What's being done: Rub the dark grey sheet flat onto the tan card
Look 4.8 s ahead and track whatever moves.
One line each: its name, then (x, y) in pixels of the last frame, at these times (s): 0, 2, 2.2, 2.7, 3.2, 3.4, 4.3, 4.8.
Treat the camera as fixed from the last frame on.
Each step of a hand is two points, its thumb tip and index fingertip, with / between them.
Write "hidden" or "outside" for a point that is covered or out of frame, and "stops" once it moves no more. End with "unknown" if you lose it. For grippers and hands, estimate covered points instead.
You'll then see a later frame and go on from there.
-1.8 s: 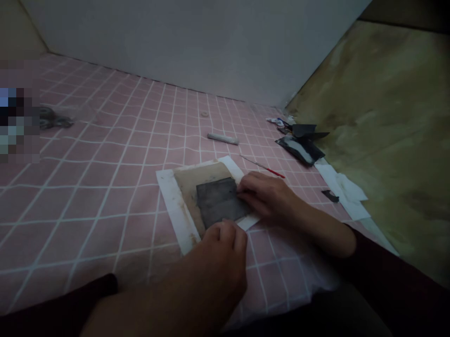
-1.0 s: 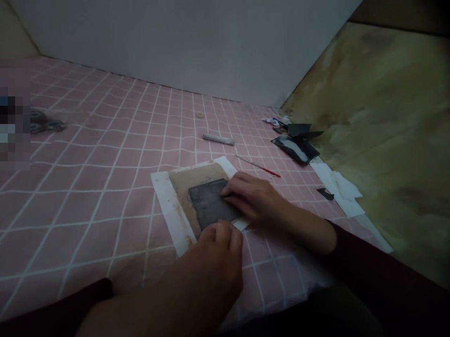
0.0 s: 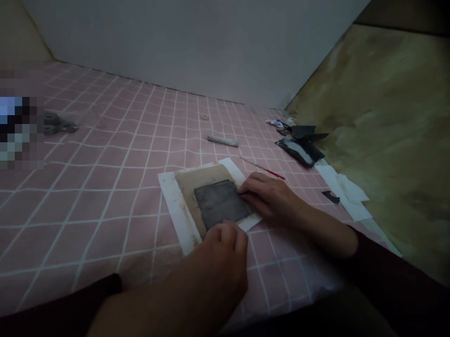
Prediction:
right hand: (237, 197)/(233, 199) (231, 213)/(226, 218) (239, 202)/(234, 207) (237, 200)/(234, 205) (238, 210)/(234, 214) (244, 207)/(243, 211) (238, 211)/(236, 216) (244, 210)/(241, 212)

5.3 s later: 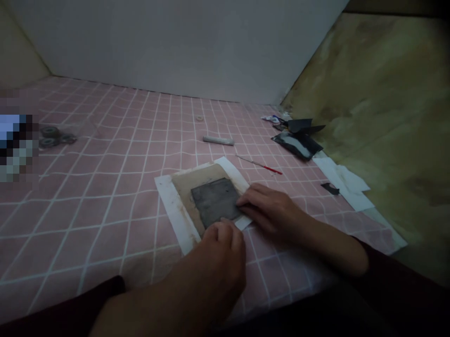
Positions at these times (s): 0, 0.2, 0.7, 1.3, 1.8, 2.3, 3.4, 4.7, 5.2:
left hand: (236, 260)/(235, 239) (236, 262)/(234, 240) (238, 262)/(234, 242) (239, 264)/(235, 242) (242, 267)/(236, 240) (244, 271)/(235, 244) (241, 271)/(235, 247) (243, 267)/(236, 245) (241, 264)/(236, 246)
right hand: (242, 209)/(237, 212) (239, 209)/(233, 212) (243, 209)/(243, 214) (238, 213)/(239, 220) (243, 211)/(238, 216) (237, 221)/(232, 226) (236, 211)/(233, 217) (238, 201)/(237, 205) (234, 200)/(231, 205)

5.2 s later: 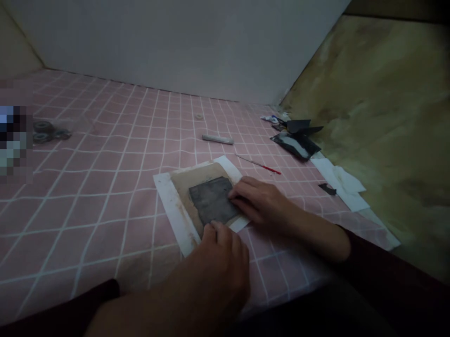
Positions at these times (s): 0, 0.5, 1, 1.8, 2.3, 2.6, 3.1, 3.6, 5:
left hand: (240, 264)/(235, 246) (236, 258)/(229, 243) (235, 254)/(232, 234) (236, 255)/(232, 235) (236, 255)/(231, 237) (236, 253)/(234, 230) (236, 257)/(231, 237) stops
right hand: (234, 200)/(230, 205) (224, 199)/(220, 206) (223, 187)/(221, 192) (221, 184)/(220, 188) (221, 181)/(218, 185) (223, 179)/(222, 184) (217, 188)/(216, 192) (219, 191)/(216, 195) (215, 184)/(210, 189)

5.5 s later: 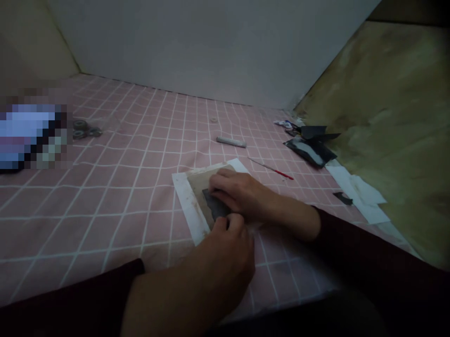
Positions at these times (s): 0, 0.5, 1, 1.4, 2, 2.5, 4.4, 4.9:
left hand: (247, 257)/(240, 240) (247, 258)/(244, 233) (247, 259)/(242, 237) (246, 256)/(244, 231) (250, 245)/(244, 235) (248, 243)/(242, 235) unknown
right hand: (226, 187)/(225, 194) (233, 188)/(230, 192) (239, 197)/(237, 201) (260, 182)/(259, 184) (249, 181)/(245, 183) (253, 178)/(248, 180) unknown

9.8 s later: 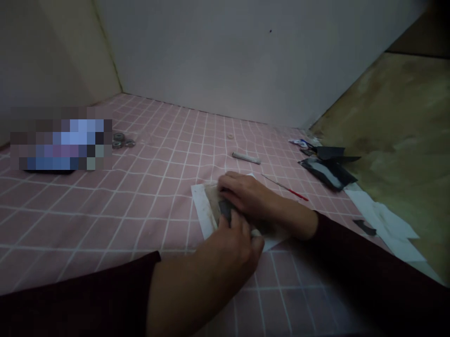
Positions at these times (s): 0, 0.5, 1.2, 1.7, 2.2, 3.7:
left hand: (246, 249)/(246, 235) (251, 249)/(249, 236) (249, 249)/(247, 238) (252, 249)/(248, 244) stops
right hand: (230, 191)/(228, 195) (238, 189)/(236, 192) (230, 191)/(231, 195) (232, 189)/(233, 196) (237, 188)/(237, 194) (239, 188)/(237, 190)

